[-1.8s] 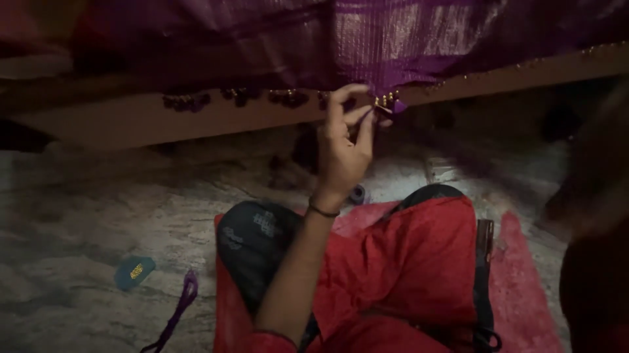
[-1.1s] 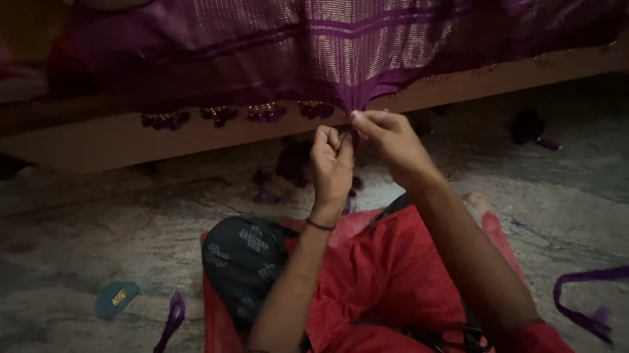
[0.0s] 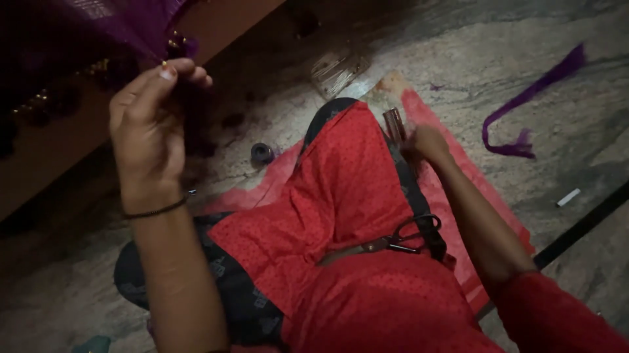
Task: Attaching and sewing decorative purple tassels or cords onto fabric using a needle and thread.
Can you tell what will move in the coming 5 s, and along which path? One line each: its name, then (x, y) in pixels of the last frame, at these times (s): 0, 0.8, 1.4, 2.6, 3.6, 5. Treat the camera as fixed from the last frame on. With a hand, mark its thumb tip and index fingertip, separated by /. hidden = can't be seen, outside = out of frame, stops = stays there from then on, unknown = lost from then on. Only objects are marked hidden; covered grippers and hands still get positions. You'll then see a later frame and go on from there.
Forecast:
purple thread tassel: (193, 108) (216, 120) (220, 122) (202, 131) (205, 113) (193, 77)
dark brown comb: (396, 129) (221, 98) (221, 85) (327, 215) (335, 196) (335, 196)
left hand: (168, 71)/(186, 65) (192, 86)/(211, 80) (190, 89)/(210, 86) (185, 98)/(199, 91) (184, 89)/(202, 82) (176, 42)/(188, 46)
right hand: (397, 138)/(408, 134) (286, 94)/(256, 73) (268, 76)/(235, 78) (328, 178)/(321, 178) (204, 103)/(187, 101) (413, 90)/(410, 85)

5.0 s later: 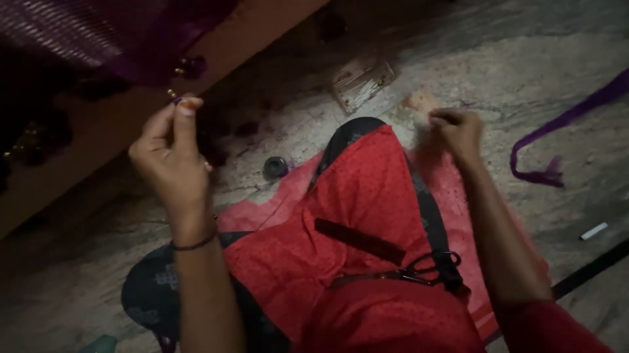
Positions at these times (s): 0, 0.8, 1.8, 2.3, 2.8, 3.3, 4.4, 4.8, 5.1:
purple thread tassel: (204, 132) (231, 104) (218, 117) (219, 126) (210, 124) (187, 128) (202, 132) (208, 129) (211, 113)
thin gold thread: (425, 113) (230, 143) (216, 145) (223, 141) (269, 122) (279, 118) (314, 104) (301, 109) (290, 113)
left hand: (188, 102)/(201, 102) (203, 86)/(218, 80) (195, 97)/(208, 88) (193, 96)/(211, 92) (174, 105)/(188, 102) (151, 105)/(156, 102) (171, 98)/(186, 97) (185, 89)/(197, 88) (192, 95)/(209, 90)
right hand: (436, 119)/(434, 113) (236, 152)/(228, 136) (226, 142)/(228, 142) (230, 139)/(237, 136) (355, 102)/(348, 104) (394, 90)/(390, 93) (462, 94)/(461, 94) (319, 138)/(317, 131) (207, 141)/(202, 135)

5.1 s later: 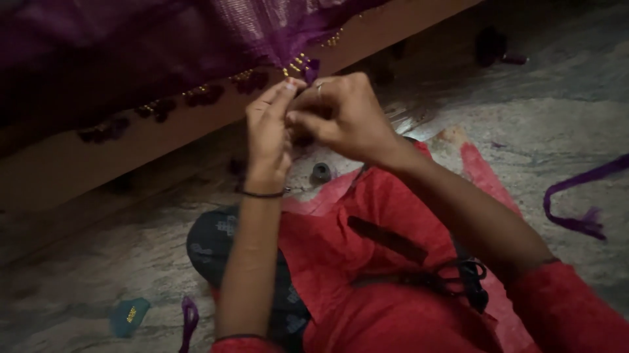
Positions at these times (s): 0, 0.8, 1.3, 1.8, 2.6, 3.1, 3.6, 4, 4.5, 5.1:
purple thread tassel: (297, 103) (281, 109) (280, 114) (279, 113) (282, 113) (284, 115) (291, 114) (282, 108) (291, 108) (285, 113)
black-handled scissors: (425, 279) (425, 279) (425, 279) (425, 279) (421, 279) (465, 275) (374, 115) (311, 83) (320, 89) (374, 141)
thin gold thread: (360, 118) (332, 121) (345, 121) (355, 120) (302, 135) (266, 145) (270, 147) (268, 147) (288, 135) (287, 137)
left hand: (288, 85)/(301, 84) (272, 88)/(286, 91) (269, 87)/(282, 88) (265, 86)/(278, 86) (268, 84)/(282, 86) (266, 86)/(283, 87) (269, 88)/(287, 88) (267, 91)/(287, 92) (280, 94)/(296, 94) (269, 90)/(286, 87)
right hand: (296, 121)/(293, 116) (393, 120)/(388, 120) (439, 115)/(435, 116) (478, 114)/(474, 113) (451, 287)/(430, 280) (506, 307)/(507, 282) (350, 183)/(356, 159) (292, 136)/(306, 127) (295, 130)/(311, 120) (397, 183)/(403, 199)

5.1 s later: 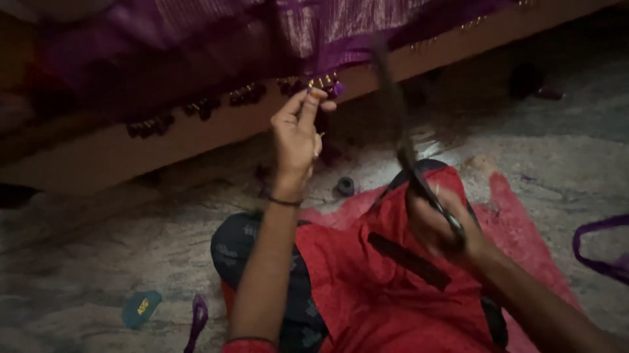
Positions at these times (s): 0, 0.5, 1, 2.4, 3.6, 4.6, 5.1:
purple thread tassel: (321, 120) (326, 113) (324, 116) (309, 115) (313, 112) (325, 116) (334, 123)
black-handled scissors: (407, 157) (394, 227) (403, 232) (433, 308) stops
thin gold thread: (319, 142) (314, 148) (313, 154) (328, 171) (333, 171) (408, 127) hidden
left hand: (311, 96)/(326, 96) (308, 91)/(326, 92) (307, 94)/(325, 94) (292, 87)/(306, 85) (294, 81)/(306, 79) (320, 94)/(322, 93) (326, 95)/(332, 97)
right hand: (421, 200)/(424, 217) (437, 261)/(416, 271) (442, 276)/(430, 283) (366, 183)/(359, 184) (367, 228)/(356, 224) (421, 114)/(427, 113) (408, 280)/(419, 276)

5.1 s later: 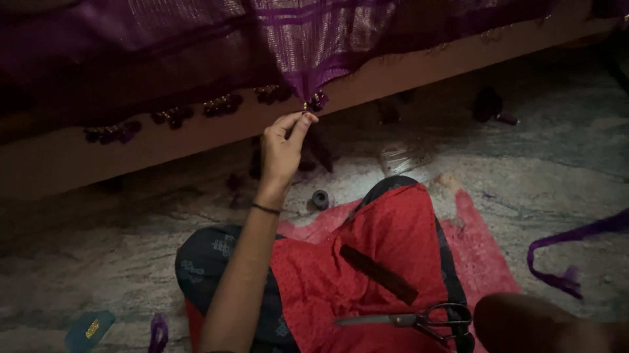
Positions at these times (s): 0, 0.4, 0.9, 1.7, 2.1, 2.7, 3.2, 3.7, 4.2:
purple thread tassel: (314, 142) (304, 133) (312, 141) (314, 136) (312, 134) (314, 135) (319, 140) (320, 135) (320, 142)
thin gold thread: hidden hidden hidden hidden (503, 297) (370, 156) (328, 112) (316, 107) (324, 120)
left hand: (308, 115)/(312, 117) (302, 111)/(309, 113) (303, 112)/(309, 114) (306, 109)/(311, 112) (305, 109)/(310, 112) (309, 109)/(315, 113) (317, 115)/(327, 113) (318, 127)/(320, 125) (315, 127)/(313, 124)
right hand: (429, 298)/(439, 293) outside/(501, 349) (564, 285)/(547, 278) outside (483, 233)/(468, 231) (501, 212)/(484, 203) (334, 112)/(329, 105) (305, 101)/(304, 97) (322, 125)/(315, 110)

